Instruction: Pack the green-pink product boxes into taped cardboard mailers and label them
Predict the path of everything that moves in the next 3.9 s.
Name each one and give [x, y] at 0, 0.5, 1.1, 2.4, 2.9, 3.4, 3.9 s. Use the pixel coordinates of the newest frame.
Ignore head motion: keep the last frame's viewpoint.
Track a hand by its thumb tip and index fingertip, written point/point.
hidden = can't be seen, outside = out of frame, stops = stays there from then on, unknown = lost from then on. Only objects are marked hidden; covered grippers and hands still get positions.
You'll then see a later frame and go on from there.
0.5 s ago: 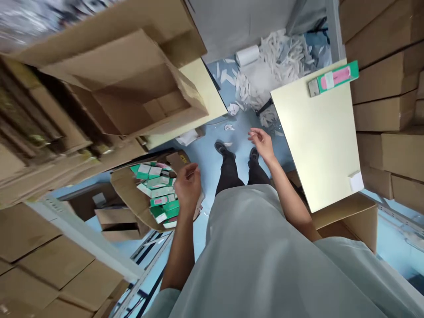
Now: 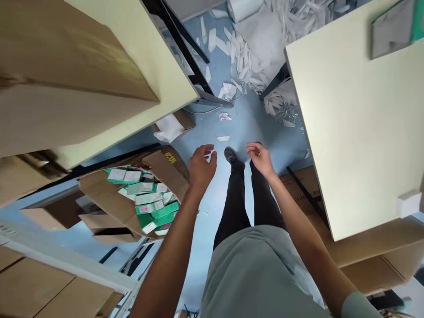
small crumpled printed paper: [225, 117] [225, 117] [221, 118] [208, 82] [212, 115] [225, 119] [214, 120]
crumpled white paper: [228, 91] [228, 91] [228, 91] [224, 88] [216, 116] [231, 122] [219, 125]
clear plastic wrapper: hidden [242, 88] [242, 88] [239, 89] [234, 110] [236, 123] [224, 126]
left hand: [213, 152]/[213, 148] [217, 130]/[213, 125] [223, 122]/[221, 113] [219, 94]/[218, 91] [212, 113]/[208, 113] [232, 123]/[230, 123] [221, 127]/[220, 125]
right hand: [245, 149]/[245, 146] [229, 131]/[228, 128] [226, 122]/[223, 117] [241, 95]/[239, 94] [237, 116]/[235, 116] [238, 110]/[236, 108] [250, 103]/[248, 99]

